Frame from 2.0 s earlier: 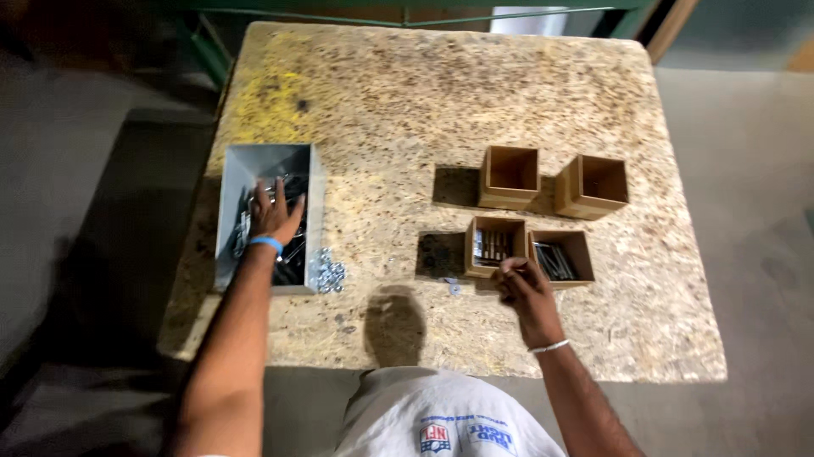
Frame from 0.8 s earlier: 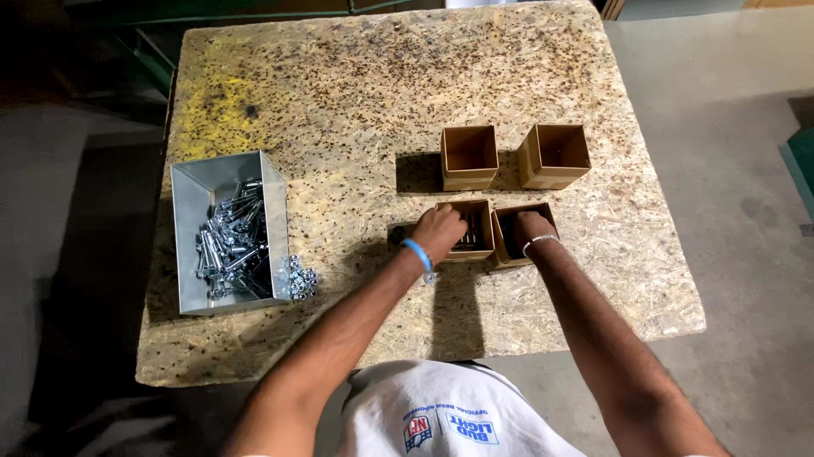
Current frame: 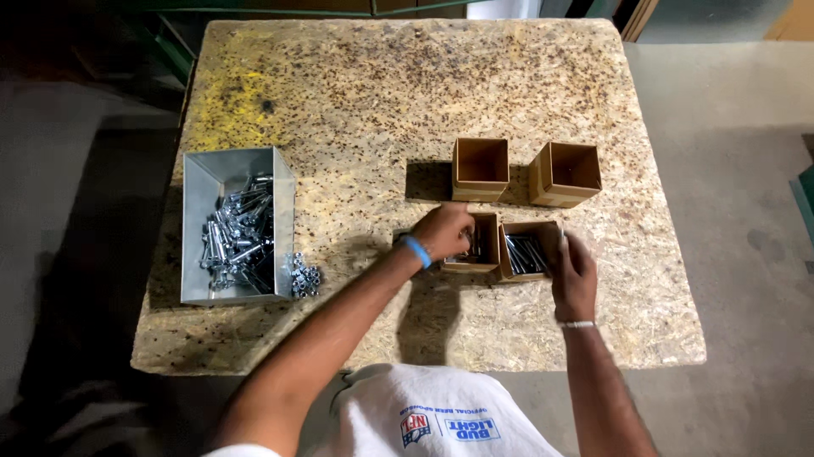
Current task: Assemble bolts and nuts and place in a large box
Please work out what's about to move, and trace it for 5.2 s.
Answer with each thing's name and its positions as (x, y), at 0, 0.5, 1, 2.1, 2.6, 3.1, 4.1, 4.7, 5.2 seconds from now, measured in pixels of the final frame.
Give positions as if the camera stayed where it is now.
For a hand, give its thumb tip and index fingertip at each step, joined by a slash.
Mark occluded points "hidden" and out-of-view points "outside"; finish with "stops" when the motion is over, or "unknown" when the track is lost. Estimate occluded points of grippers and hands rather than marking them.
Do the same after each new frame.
steel bolt: hidden (463, 283) (421, 300) (442, 302) (451, 287) (429, 277) (406, 272) (418, 260) (428, 262)
shiny metal sleeve: hidden (393, 293) (386, 309) (447, 305) hidden hidden hidden hidden hidden
small metal washer: hidden hidden hidden hidden (415, 264) (423, 273) (400, 271) (413, 258) (427, 260)
left hand: (461, 239)/(467, 240) (390, 276)/(409, 289) (407, 315)/(405, 302) (404, 274)/(398, 283) (409, 268)/(413, 258) (423, 269)/(424, 264) (394, 283)/(399, 275) (411, 298)/(413, 264) (302, 318)/(301, 315)
right hand: (559, 240)/(554, 232) (473, 272)/(472, 288) (437, 302)/(432, 302) (457, 308)/(453, 306) (463, 294)/(454, 291) (429, 280)/(430, 275) (413, 274)/(402, 272) (417, 267)/(408, 255) (435, 267)/(424, 258)

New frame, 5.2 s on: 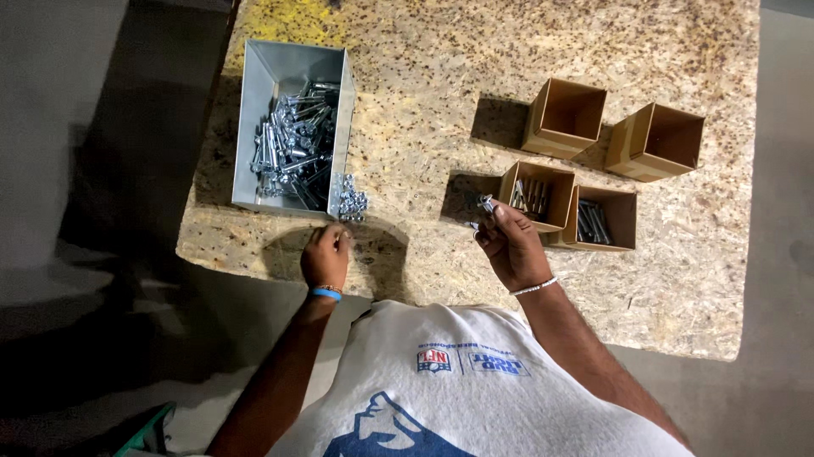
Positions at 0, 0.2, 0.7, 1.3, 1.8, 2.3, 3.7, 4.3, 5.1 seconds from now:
steel bolt: (488, 206) (485, 208) (475, 217) (479, 236) (487, 229) (491, 221) (448, 217) (443, 210) hidden
shiny metal sleeve: hidden hidden hidden (487, 237) (497, 233) (497, 222) (452, 219) (447, 211) hidden
small metal washer: (487, 203) (482, 205) (474, 215) (469, 234) (475, 223) (478, 216) hidden hidden hidden
small steel nut: hidden hidden (370, 223) (463, 234) (471, 220) (474, 216) hidden hidden hidden
left hand: (341, 236)/(341, 233) (361, 233)/(358, 231) (378, 215)/(374, 212) (461, 235)/(464, 223) (472, 233)/(471, 204) (459, 226)/(479, 222) (442, 205)/(437, 211) (434, 195)/(434, 216) (291, 131)/(295, 126)
right hand: (495, 212)/(484, 200) (494, 213)/(481, 202) (483, 224)/(480, 216) (475, 240)/(476, 228) (484, 232)/(487, 226) (480, 221)/(483, 217) (454, 213)/(466, 227) (447, 210)/(447, 222) (540, 190)/(544, 175)

